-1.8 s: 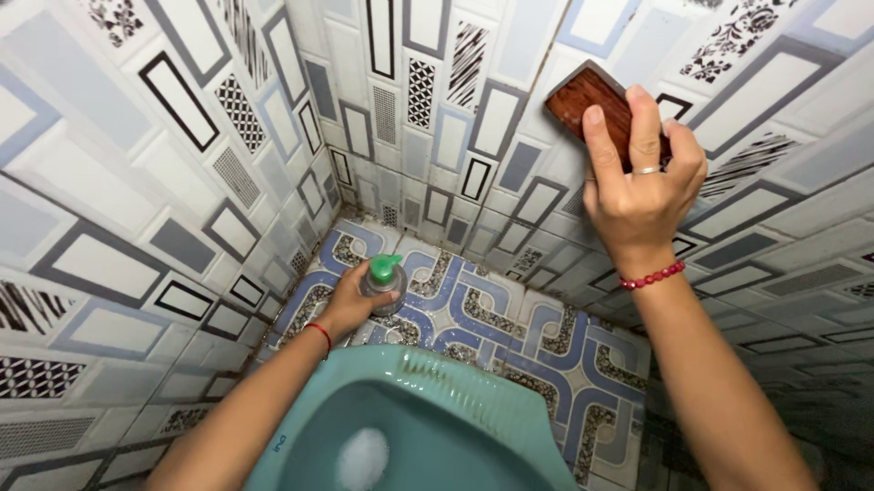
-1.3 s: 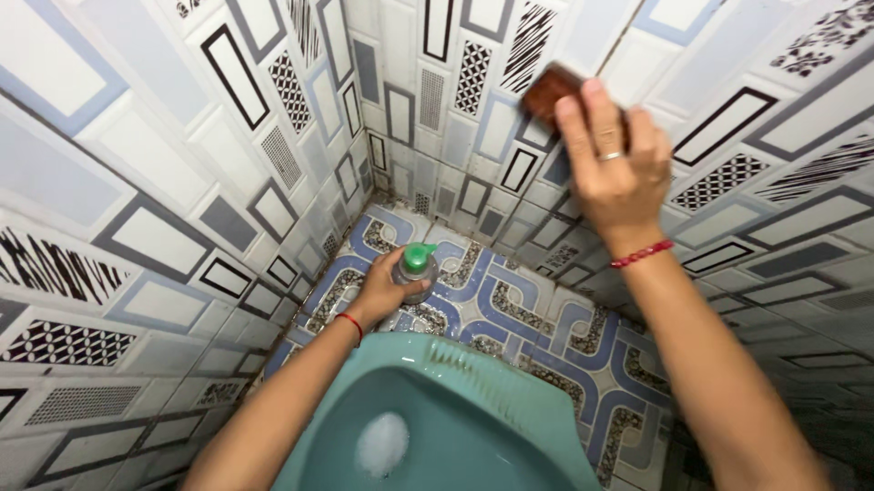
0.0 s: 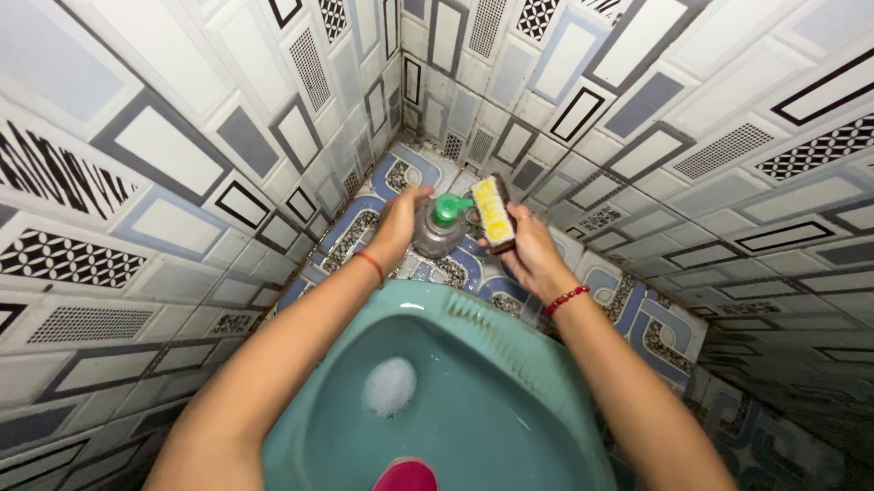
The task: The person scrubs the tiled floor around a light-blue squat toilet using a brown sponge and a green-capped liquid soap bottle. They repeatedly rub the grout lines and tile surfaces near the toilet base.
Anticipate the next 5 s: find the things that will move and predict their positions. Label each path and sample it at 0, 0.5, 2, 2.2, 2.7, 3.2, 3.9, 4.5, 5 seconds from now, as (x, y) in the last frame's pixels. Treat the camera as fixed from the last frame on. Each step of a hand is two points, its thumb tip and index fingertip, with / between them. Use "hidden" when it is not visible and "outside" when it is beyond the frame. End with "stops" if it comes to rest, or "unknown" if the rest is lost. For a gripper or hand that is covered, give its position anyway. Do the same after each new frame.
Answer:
brown wooden scrub brush: (494, 213) (477, 207) (491, 125) (491, 157) (528, 185) (587, 92) (518, 192) (529, 171) (584, 73)
left hand: (420, 188)/(433, 183) (441, 160)/(439, 164) (462, 237)/(452, 193) stops
right hand: (511, 204)/(489, 204) (495, 196)/(470, 205) (503, 143)/(480, 117) (501, 176)/(480, 152) (541, 200)/(519, 176) (602, 114)/(591, 89) (526, 208)/(508, 184) (536, 190)/(518, 164) (586, 96)/(572, 72)

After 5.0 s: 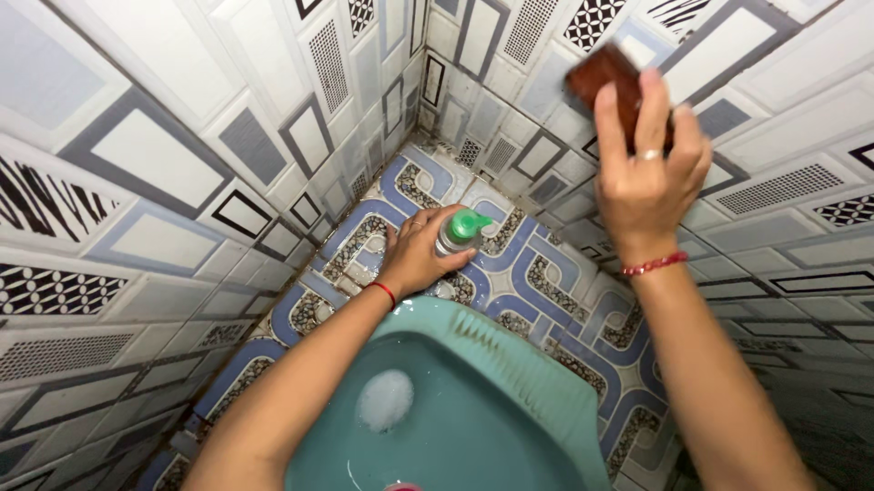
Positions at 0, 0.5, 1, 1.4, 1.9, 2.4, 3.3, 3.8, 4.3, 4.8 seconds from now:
brown wooden scrub brush: (621, 98) (536, 91) (505, 139) (498, 170) (548, 126) (506, 157) (530, 45) (442, 77) (427, 126) (429, 109)
right hand: (622, 123)/(608, 96) (550, 111)/(526, 83) (515, 160)/(493, 135) (506, 190)/(486, 165) (553, 139)/(534, 118) (511, 178)/(494, 155) (536, 76)/(517, 49) (453, 99)/(430, 68) (438, 150)/(421, 121) (442, 124)/(422, 97)

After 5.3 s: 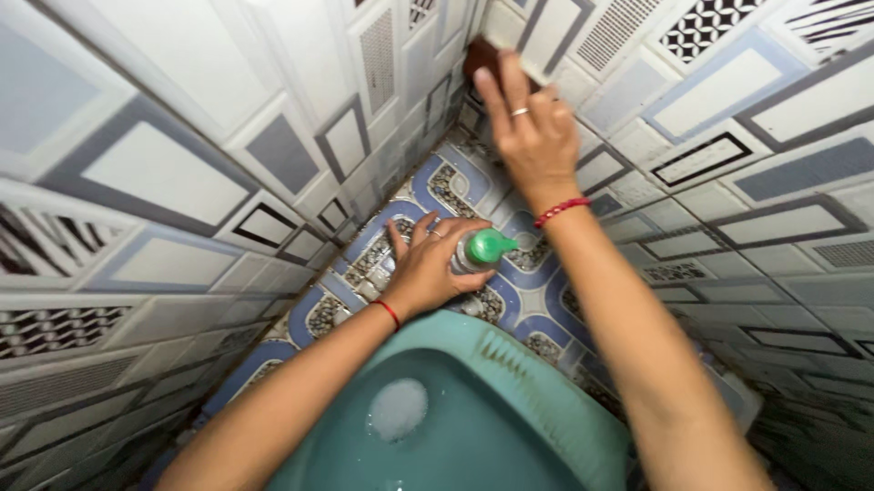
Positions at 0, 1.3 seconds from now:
brown wooden scrub brush: (497, 75) (396, 239)
green-capped soap bottle: (478, 252) (371, 313)
left hand: (490, 284)/(486, 229) (402, 324)/(383, 282)
right hand: (511, 101)/(491, 62) (394, 265)/(381, 229)

